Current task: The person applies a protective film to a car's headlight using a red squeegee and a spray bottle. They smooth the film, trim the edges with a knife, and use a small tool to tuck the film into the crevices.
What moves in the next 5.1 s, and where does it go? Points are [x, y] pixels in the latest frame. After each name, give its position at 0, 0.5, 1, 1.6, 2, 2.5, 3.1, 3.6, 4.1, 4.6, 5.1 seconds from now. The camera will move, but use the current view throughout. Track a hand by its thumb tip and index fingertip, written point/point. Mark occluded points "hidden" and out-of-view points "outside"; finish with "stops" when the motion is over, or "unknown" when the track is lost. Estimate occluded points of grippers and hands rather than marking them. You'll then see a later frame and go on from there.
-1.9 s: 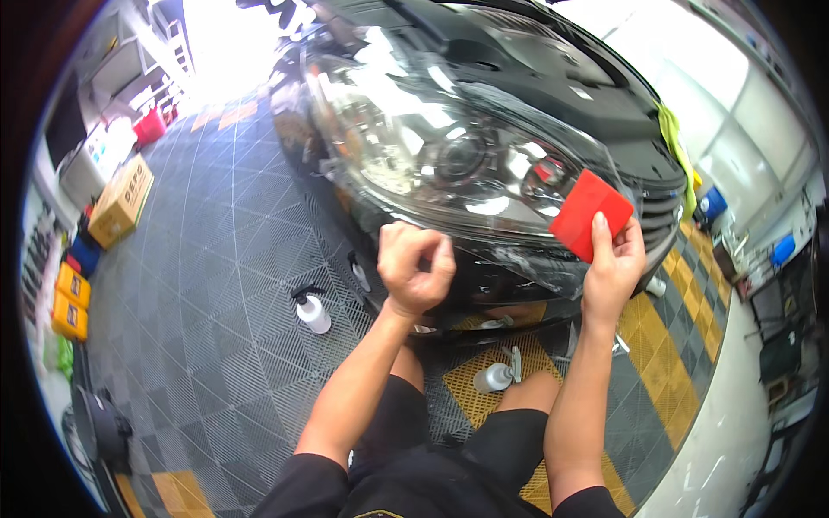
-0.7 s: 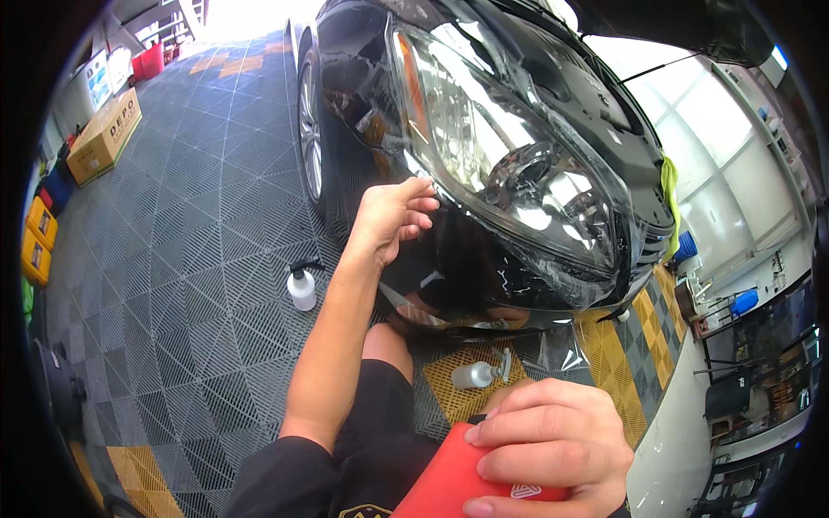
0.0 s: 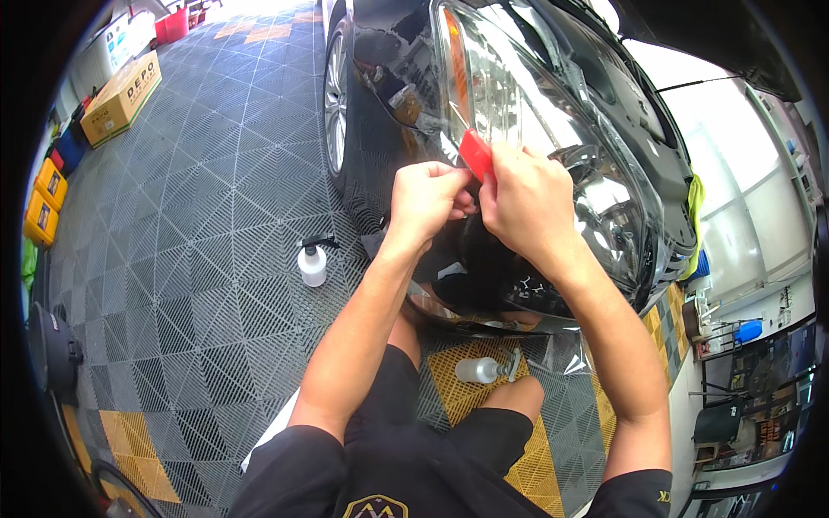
red squeegee card: [478, 157] [457, 150] [473, 142] [500, 132] [518, 158] [546, 175] [514, 183] [479, 455] [464, 508] [477, 495] [462, 458]
clear protective film: [538, 142] [542, 146] [545, 146] [543, 142] [542, 147] [545, 152] [543, 154] [543, 162] [549, 167] [535, 165] [535, 159]
left hand: [468, 172]/[466, 185] [469, 168]/[472, 180] [473, 169]/[472, 182] [460, 157]/[464, 179] [465, 158]/[462, 181] [468, 163]/[465, 180] [464, 161]/[463, 179] [452, 168]/[458, 189] [465, 176]/[458, 193] [456, 177]/[450, 194] [456, 181]/[450, 200]
right hand: [493, 176]/[502, 171] [479, 176]/[484, 168] [491, 161]/[495, 149] [512, 148]/[519, 140] [529, 170]/[536, 159] [549, 190]/[560, 180] [528, 205]/[534, 195] [527, 461]/[530, 459] [532, 508]/outside outside/[549, 502] [535, 387]/[549, 362]

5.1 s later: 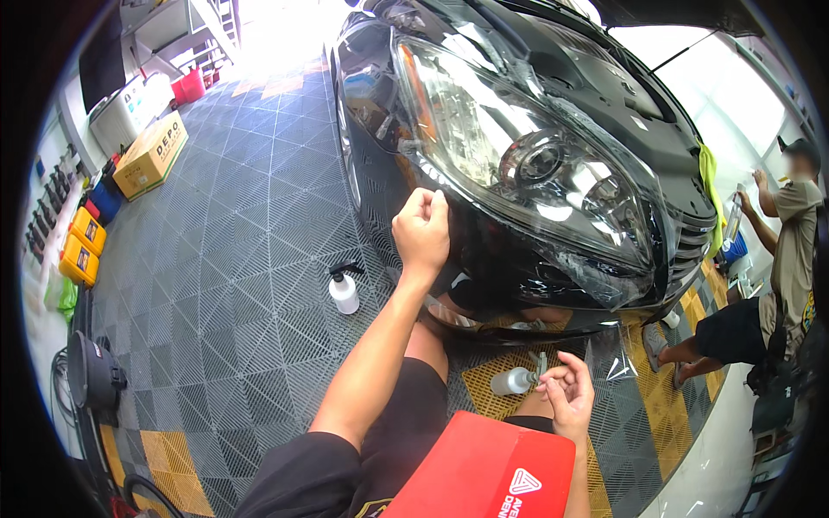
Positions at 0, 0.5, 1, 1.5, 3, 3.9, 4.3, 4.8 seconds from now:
red squeegee card: [484, 474] [484, 474] [484, 474] [484, 474] [484, 474] [400, 437] [379, 469] [389, 470]
clear protective film: [512, 158] [515, 161] [516, 159] [548, 167] [514, 155] [524, 156] stops
left hand: [440, 192]/[439, 211] [423, 190]/[427, 208] [416, 124]/[402, 110] [496, 232]/[471, 192] [372, 95]/[358, 98] [405, 140]/[407, 150] [388, 128]/[390, 135] [402, 107]/[401, 121]
right hand: [548, 382]/[561, 355] [534, 392]/[545, 375] [517, 412]/[521, 402] [517, 411]/[519, 402] [470, 436]/[475, 422] [366, 463]/[344, 429] [356, 490]/[327, 471] [362, 470]/[326, 459]

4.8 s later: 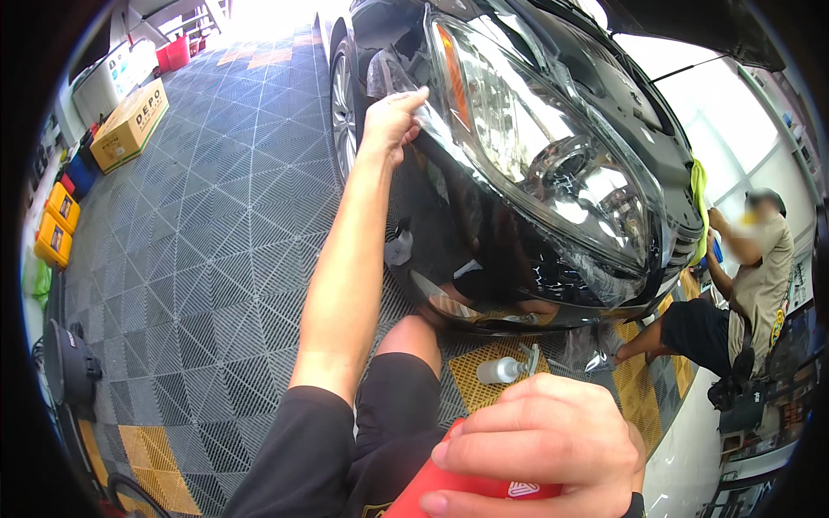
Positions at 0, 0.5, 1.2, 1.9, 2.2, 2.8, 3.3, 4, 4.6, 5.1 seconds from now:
red squeegee card: [477, 484] [467, 155] [437, 118] [451, 113] [444, 125] [452, 112] [460, 110] [431, 121] [466, 145] [510, 150]
clear protective film: [538, 155] [535, 144] [535, 136] [537, 133] [527, 128] [534, 132] [534, 130] [537, 132] [542, 156] [537, 153]
left hand: [421, 89]/[417, 102] [435, 118]/[428, 126] [438, 119]/[437, 129] [438, 119]/[435, 130] [433, 122]/[432, 133] [436, 124]/[435, 135] [430, 124]/[427, 134] [426, 124]/[430, 136] [421, 126]/[424, 134] [413, 126]/[419, 134]
right hand: [457, 492]/[449, 496] [470, 160]/[466, 146] [454, 131]/[466, 134] [470, 122]/[480, 121] [468, 127]/[480, 126] [469, 115]/[483, 111] [482, 121]/[487, 121] [452, 121]/[464, 123] [484, 153]/[491, 152] [523, 162]/[524, 161]

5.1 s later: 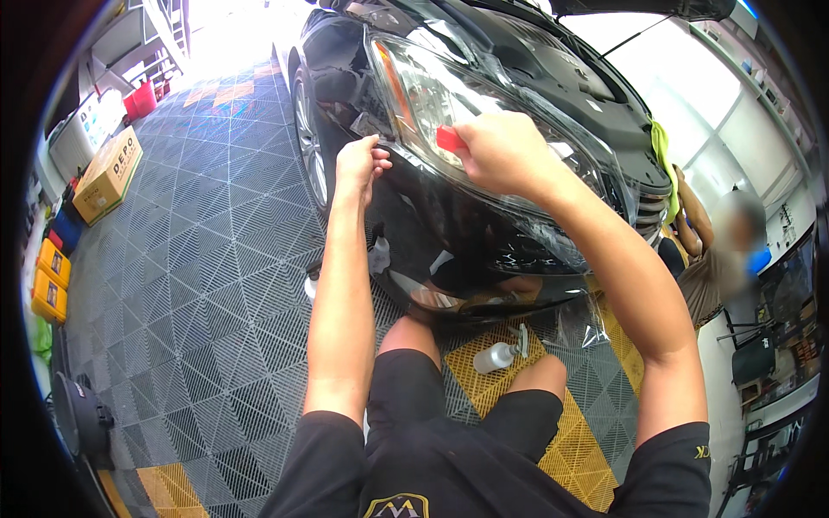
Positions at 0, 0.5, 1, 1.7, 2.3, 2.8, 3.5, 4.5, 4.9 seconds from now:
red squeegee card: [452, 140] [459, 149] [470, 161] [565, 442] [507, 197] [477, 150] [450, 171] [449, 466] [449, 466]
clear protective film: [492, 142] [485, 148] [486, 142] [481, 149] [484, 146] [491, 149] [486, 146] [496, 152] [509, 155]
left hand: [374, 137]/[380, 143] [374, 136]/[376, 144] [366, 137]/[373, 144] [364, 141]/[364, 143] [381, 168]/[383, 178] [430, 176]/[428, 183] [444, 180]/[446, 192] [425, 190]/[431, 203] [412, 187]/[419, 196]
right hand: [470, 150]/[472, 149] [472, 156]/[481, 157] [481, 172]/[487, 169] [607, 457]/[627, 438] [525, 215]/[516, 194] [483, 162]/[483, 145] [466, 181]/[468, 173] [575, 365]/[581, 350] [535, 430]/[545, 420]

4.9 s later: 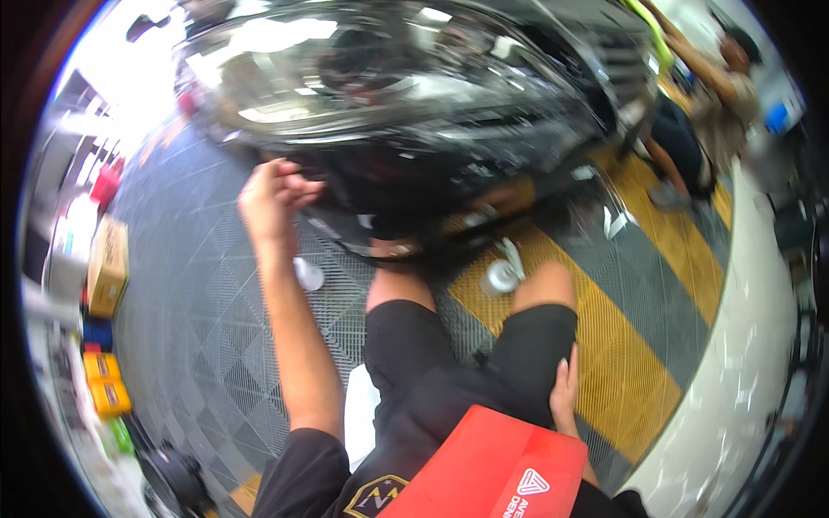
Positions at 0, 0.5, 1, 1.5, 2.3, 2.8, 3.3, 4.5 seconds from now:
left hand: [276, 163]/[292, 165] [244, 161]/[255, 163] [260, 172]/[272, 166] [270, 164]/[283, 162] [273, 163]/[288, 160] [291, 172]/[292, 165] [295, 171]/[288, 160] [463, 362]/[476, 363]
right hand: [556, 358]/[569, 341] [572, 356]/[570, 346] [555, 392]/[556, 390] [546, 410]/[545, 401] [532, 435]/[538, 429] [544, 402]/[543, 404] [531, 400]/[531, 403] [448, 375]/[447, 374]

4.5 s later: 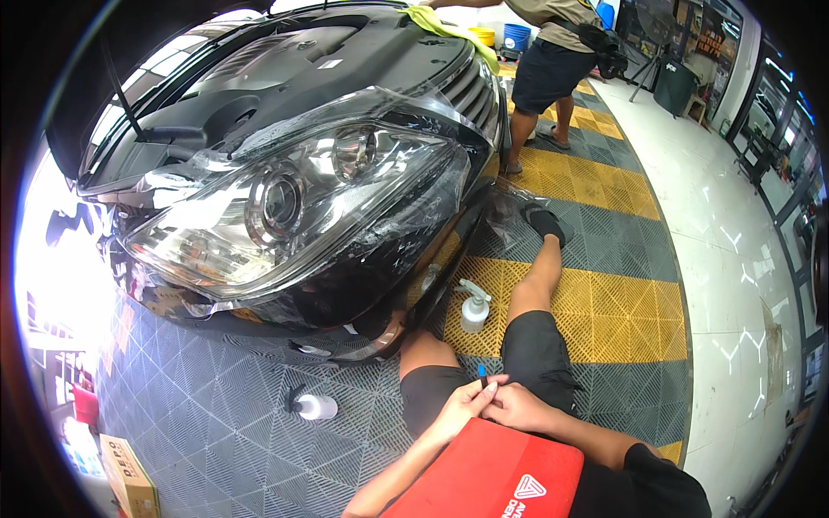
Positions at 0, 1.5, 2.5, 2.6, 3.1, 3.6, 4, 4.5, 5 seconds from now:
slim knife with blue tip: [483, 378] [578, 344] hidden hidden [540, 336] [415, 390] [409, 388] [421, 375] [406, 381]
small red tucking tool: hidden hidden hidden hidden hidden [452, 376] [433, 364] [450, 365] [428, 360]
left hand: [488, 384]/[498, 380] [563, 353]/[561, 349] [572, 352]/[571, 349] [574, 350]/[572, 348] [544, 339]/[547, 335] [430, 377]/[440, 368] [421, 377]/[441, 363] [427, 360]/[444, 356] [404, 365]/[417, 354]
right hand: [485, 402]/[483, 403] [573, 379]/[570, 366] [581, 380]/[580, 370] [584, 380]/[581, 370] [559, 373]/[556, 367] [468, 375]/[462, 369] [436, 363]/[428, 356] [439, 339]/[424, 333] [446, 370]/[446, 372]

